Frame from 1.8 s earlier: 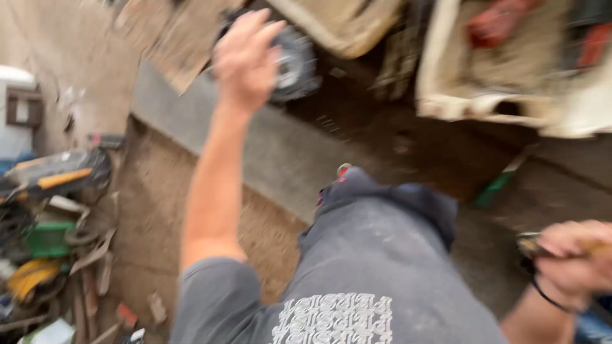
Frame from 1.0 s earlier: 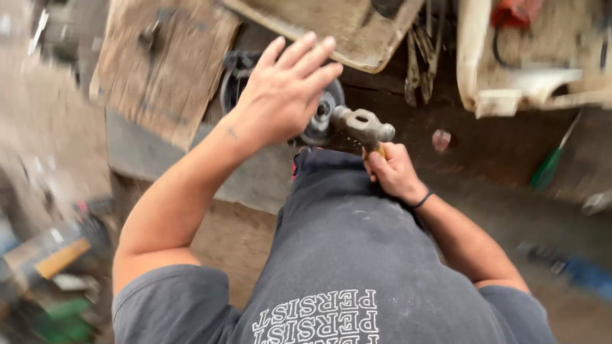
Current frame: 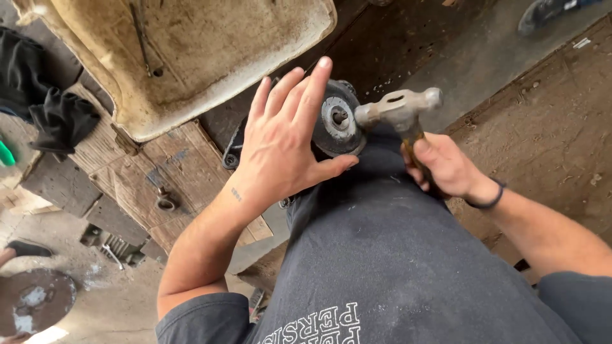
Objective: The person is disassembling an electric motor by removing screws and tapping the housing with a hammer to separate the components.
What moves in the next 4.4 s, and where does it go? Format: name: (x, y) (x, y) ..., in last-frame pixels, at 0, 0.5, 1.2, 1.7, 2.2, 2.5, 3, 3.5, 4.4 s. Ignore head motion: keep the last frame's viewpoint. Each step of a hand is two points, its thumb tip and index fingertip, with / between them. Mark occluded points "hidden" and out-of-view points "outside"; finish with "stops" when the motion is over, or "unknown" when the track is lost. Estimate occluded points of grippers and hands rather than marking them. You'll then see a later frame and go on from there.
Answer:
dark grey electric motor: (308, 134) (310, 136) (309, 140) (310, 140) (310, 141) (307, 142) (296, 150) (286, 159) (290, 151)
ball-peen hammer with yellow handle: (409, 132) (403, 145) (500, 83) (505, 127) (512, 83) (429, 100) (423, 120) (417, 216) (433, 181)
left hand: (353, 162)/(324, 65) (356, 181)/(319, 70) (350, 162)/(321, 65) (346, 167)/(323, 63) (334, 169)/(314, 56) (334, 170)/(316, 58) (312, 129)/(300, 71) (296, 124)/(292, 98) (294, 118)/(294, 90)
right hand: (418, 144)/(410, 162) (414, 157)/(406, 172) (518, 100)/(464, 125) (520, 150)/(461, 163) (531, 106)/(465, 128) (440, 117)/(419, 138) (421, 133)/(415, 148) (429, 238)/(426, 210) (435, 201)/(430, 179)

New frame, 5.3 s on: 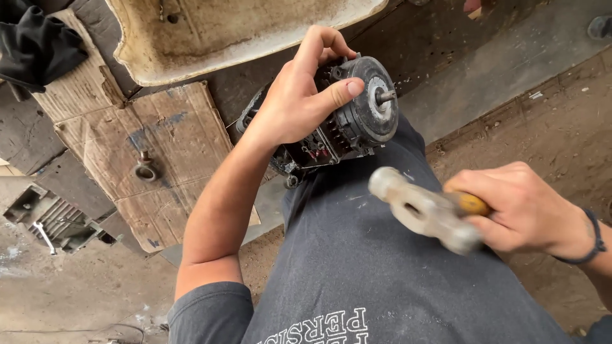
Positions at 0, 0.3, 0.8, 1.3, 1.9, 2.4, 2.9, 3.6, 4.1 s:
dark grey electric motor: (330, 117) (323, 119) (322, 120) (338, 111) (350, 114) (345, 113) (328, 122) (330, 135) (332, 131)
ball-peen hammer with yellow handle: (449, 205) (439, 210) (426, 177) (451, 172) (431, 177) (430, 174) (435, 186) (398, 183) (383, 215)
left hand: (361, 82)/(344, 57) (358, 84)/(340, 57) (357, 83)/(338, 63) (361, 89)/(362, 46) (368, 95)/(364, 57) (368, 87)/(361, 58) (357, 91)/(364, 57) (357, 121)/(366, 63) (358, 127)/(365, 64)
right hand: (463, 216)/(455, 205) (453, 226)/(448, 202) (438, 191)/(458, 184) (452, 186)/(460, 182) (436, 193)/(441, 184) (434, 188)/(438, 179) (426, 195)/(440, 179) (394, 199)/(405, 182) (392, 227)/(392, 223)

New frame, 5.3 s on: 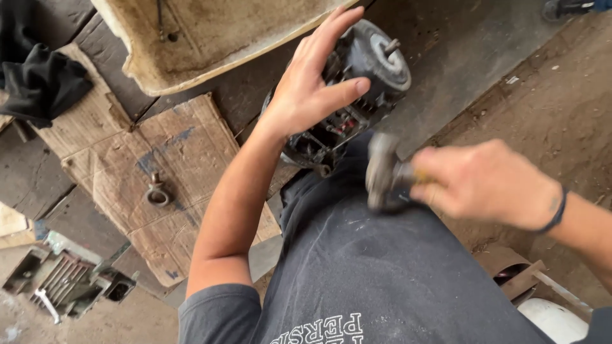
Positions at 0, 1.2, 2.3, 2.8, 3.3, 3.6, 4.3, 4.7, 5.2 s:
dark grey electric motor: (339, 96) (381, 73) (369, 69) (367, 66) (382, 57) (379, 58) (375, 59) (377, 58) (369, 61)
ball-peen hammer with yellow handle: (406, 174) (438, 152) (413, 152) (410, 151) (451, 124) (454, 92) (500, 59) (465, 67) (461, 55)
left hand: (367, 85)/(357, 14) (387, 87)/(358, 31) (359, 28)/outside (353, 15)/outside (390, 21)/outside (387, 24)/outside (384, 19)/outside (382, 22)/outside (375, 21)/outside
right hand: (417, 187)/(422, 180) (438, 170)/(436, 155) (415, 168)/(413, 157) (413, 165)/(410, 154) (449, 136)/(449, 139) (458, 97)/(435, 103) (507, 62)/(494, 53) (472, 63)/(467, 84) (464, 42)/(450, 53)

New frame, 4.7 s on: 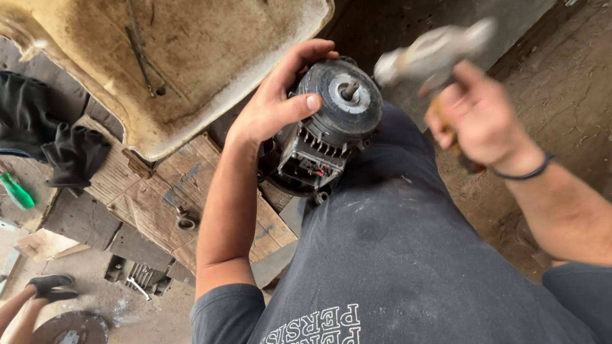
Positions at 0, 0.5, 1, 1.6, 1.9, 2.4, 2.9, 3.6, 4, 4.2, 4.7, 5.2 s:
dark grey electric motor: (323, 126) (321, 127) (328, 130) (325, 128) (322, 131) (326, 122) (325, 116) (317, 129) (318, 123) (313, 125) stops
ball-peen hammer with yellow handle: (442, 88) (438, 73) (408, 89) (471, 55) (435, 7) outside outside stops
long thin steel bolt: hidden hidden hidden hidden hidden hidden outside outside outside outside (299, 4) (349, 34)
left hand: (317, 101)/(329, 46) (309, 102)/(322, 47) (278, 70)/(318, 56) (291, 64)/(321, 57) (302, 58)/(322, 39) (291, 104)/(265, 83) (301, 140)/(290, 126) (296, 161)/(282, 140) (287, 158)/(274, 143) (313, 174)/(293, 165) (379, 196)/(364, 193) (413, 152)/(399, 147)
right hand: (444, 90)/(441, 113) (431, 70)/(422, 76) (385, 111)/(386, 111) (453, 71)/(448, 68) (446, 20)/outside outside outside outside outside outside outside outside/(204, 3)

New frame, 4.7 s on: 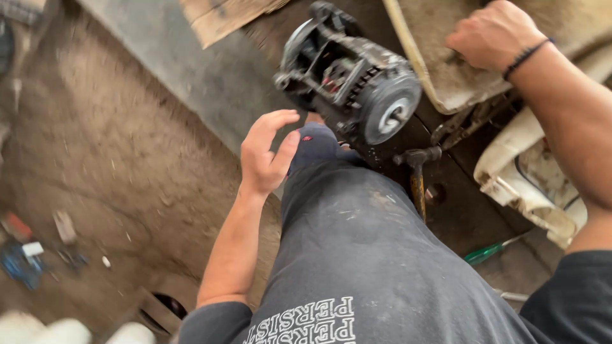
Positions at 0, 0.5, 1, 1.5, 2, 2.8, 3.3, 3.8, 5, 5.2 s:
long thin steel bolt: (441, 83) (419, 119) (393, 163) (377, 147) (385, 149) (341, 124) (337, 120) stops
left hand: (294, 132)/(296, 119) (333, 163)/(336, 152) (367, 148)/(392, 143) (373, 140)/(406, 145) (378, 136)/(412, 143) (315, 129)/(313, 97) (325, 148)/(323, 109) (326, 143)/(326, 106) (326, 139)/(322, 104) (321, 138)/(319, 108)
right hand: (465, 38)/(470, 53) outside (392, 181)/(394, 154) (405, 167)/(412, 162) (408, 174)/(417, 168) (354, 140)/(358, 136) (351, 127)/(353, 124) (351, 127)/(353, 125) (332, 107)/(348, 70) (333, 126)/(350, 66)

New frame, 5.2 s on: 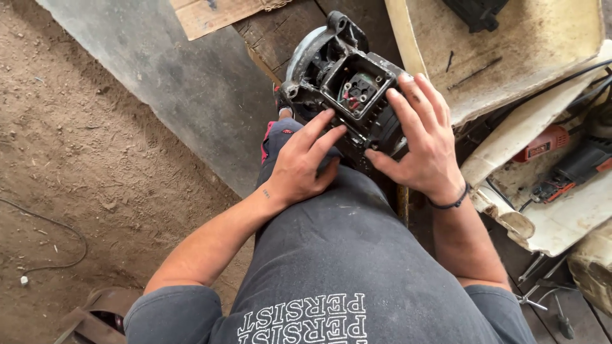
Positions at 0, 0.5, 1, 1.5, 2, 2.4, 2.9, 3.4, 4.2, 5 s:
dark grey electric motor: (356, 91) (358, 92) (361, 90) (366, 84) (403, 120) (429, 117) (422, 133) (422, 139) (434, 135) (408, 137)
long thin steel bolt: (474, 74) (474, 74) (474, 74) (474, 74) (493, 64) (483, 108) (469, 174) (438, 179) (440, 187) (427, 147)
left hand: (337, 153)/(345, 125) (335, 151)/(344, 130) (333, 145)/(343, 121) (328, 93)/(338, 80) (367, 75)/(385, 53) (408, 116)/(439, 77) (407, 120)/(443, 74) (429, 140)/(463, 104) (447, 130)/(462, 105) (439, 106)/(434, 104)
right hand: (363, 146)/(392, 90) (368, 135)/(386, 96) (364, 149)/(384, 106) (369, 141)/(388, 101) (455, 91)/(466, 85) (460, 75)/(451, 82) (515, 183)/(517, 173) (462, 202)/(461, 195) (460, 212)/(458, 205) (446, 170)/(461, 158)

